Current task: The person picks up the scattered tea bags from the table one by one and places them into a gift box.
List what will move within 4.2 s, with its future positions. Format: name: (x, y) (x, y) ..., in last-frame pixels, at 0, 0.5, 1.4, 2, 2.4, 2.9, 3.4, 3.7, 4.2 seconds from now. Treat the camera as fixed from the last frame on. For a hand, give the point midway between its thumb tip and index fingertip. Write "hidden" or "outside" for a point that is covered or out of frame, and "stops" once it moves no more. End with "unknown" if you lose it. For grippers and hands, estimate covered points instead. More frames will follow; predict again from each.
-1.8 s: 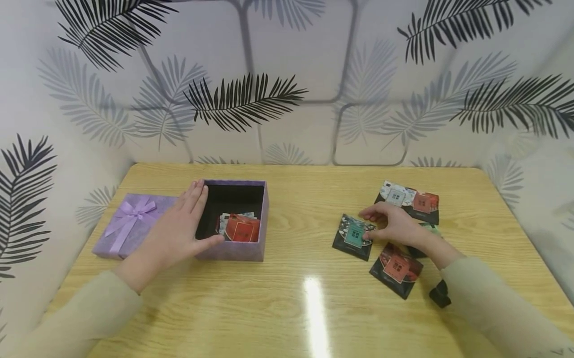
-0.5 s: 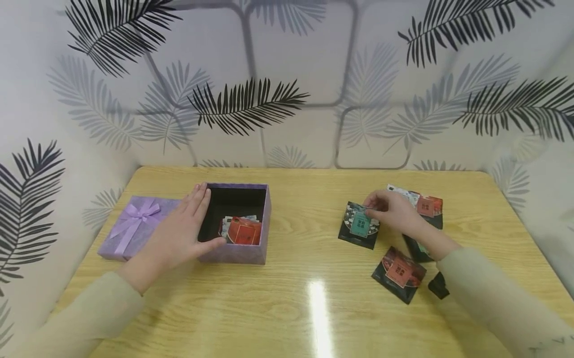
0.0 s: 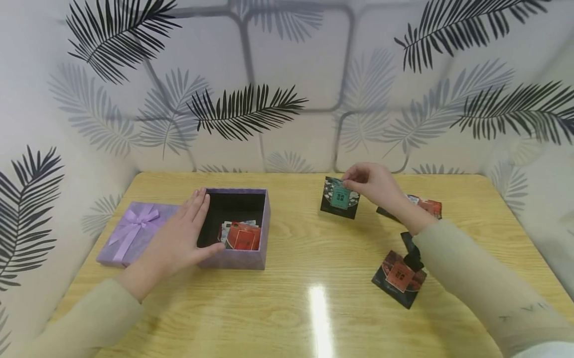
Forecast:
teal and black tea bag: (340, 197) (302, 179) (240, 207) (237, 232) (239, 237) stops
right hand: (339, 183) (304, 164) (246, 189) (243, 215) (243, 221) (248, 211) (280, 189) (307, 181) (360, 172)

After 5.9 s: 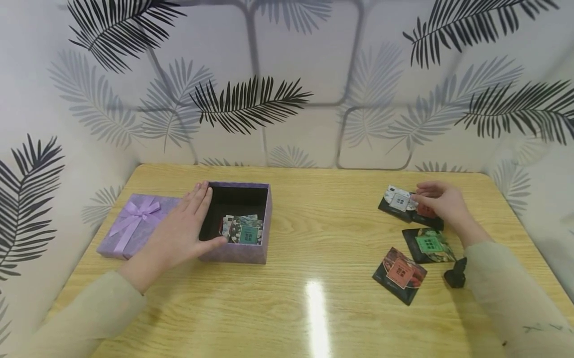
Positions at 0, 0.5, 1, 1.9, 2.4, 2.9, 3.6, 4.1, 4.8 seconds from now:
white and black tea bag: (399, 203) (398, 203) (398, 202) (388, 187) (357, 174) (321, 170) (260, 174) (243, 204) (242, 224)
right hand: (405, 189) (400, 194) (398, 196) (392, 174) (365, 161) (331, 156) (275, 158) (256, 185) (250, 208)

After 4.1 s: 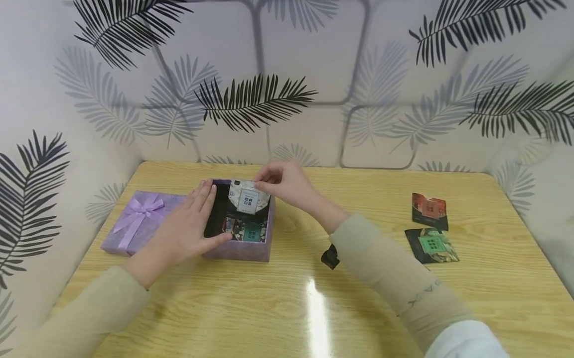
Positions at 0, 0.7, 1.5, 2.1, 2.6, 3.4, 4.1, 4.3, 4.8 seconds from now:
white and black tea bag: (248, 202) (246, 222) stops
right hand: (260, 183) (253, 206) (256, 205) (299, 184) (350, 165) (416, 164) (434, 183) (434, 188) (433, 193)

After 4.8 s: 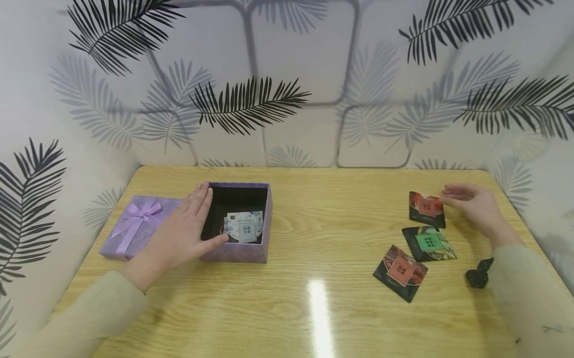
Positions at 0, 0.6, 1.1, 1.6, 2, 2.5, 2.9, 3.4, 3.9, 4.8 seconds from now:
red and black tea bag: (427, 209) (427, 208) (425, 207) (426, 204) (426, 202) (423, 184) (404, 173) (370, 170) (327, 172) (252, 187)
right hand: (430, 191) (421, 197) (417, 202) (419, 198) (424, 188) (424, 171) (407, 160) (375, 156) (336, 159) (266, 171)

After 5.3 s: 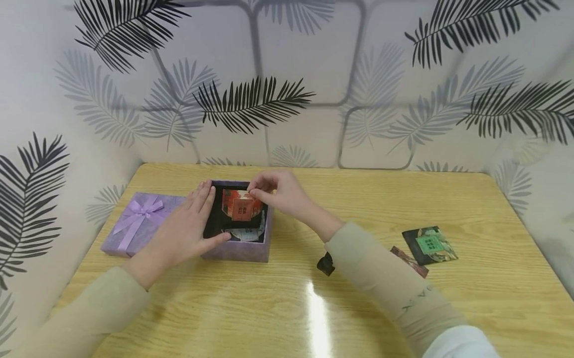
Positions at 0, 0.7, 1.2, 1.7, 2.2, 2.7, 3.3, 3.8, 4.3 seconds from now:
red and black tea bag: (241, 208) (241, 225) stops
dark red and black tea bag: (410, 262) (410, 262) (410, 262) (410, 262) (410, 262) (410, 262) (410, 262) (410, 262) (409, 276)
right hand: (255, 191) (253, 207) (254, 204) (281, 197) (326, 201) (367, 209) (385, 231) (388, 239) (386, 248)

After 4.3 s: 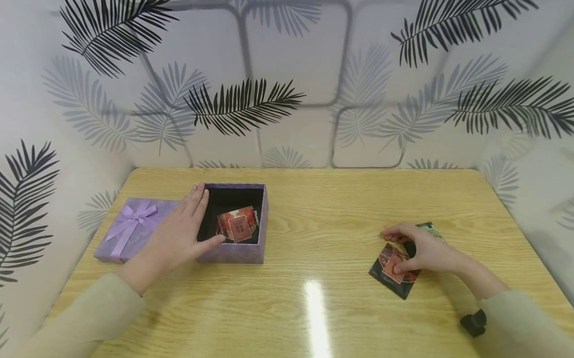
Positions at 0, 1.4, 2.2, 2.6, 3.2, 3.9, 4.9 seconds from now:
dark red and black tea bag: (395, 271) (386, 258) (351, 211) (322, 189) (281, 177) (249, 194) (238, 226)
right hand: (380, 245) (374, 243) (351, 198) (326, 177) (283, 166) (237, 190) (227, 216)

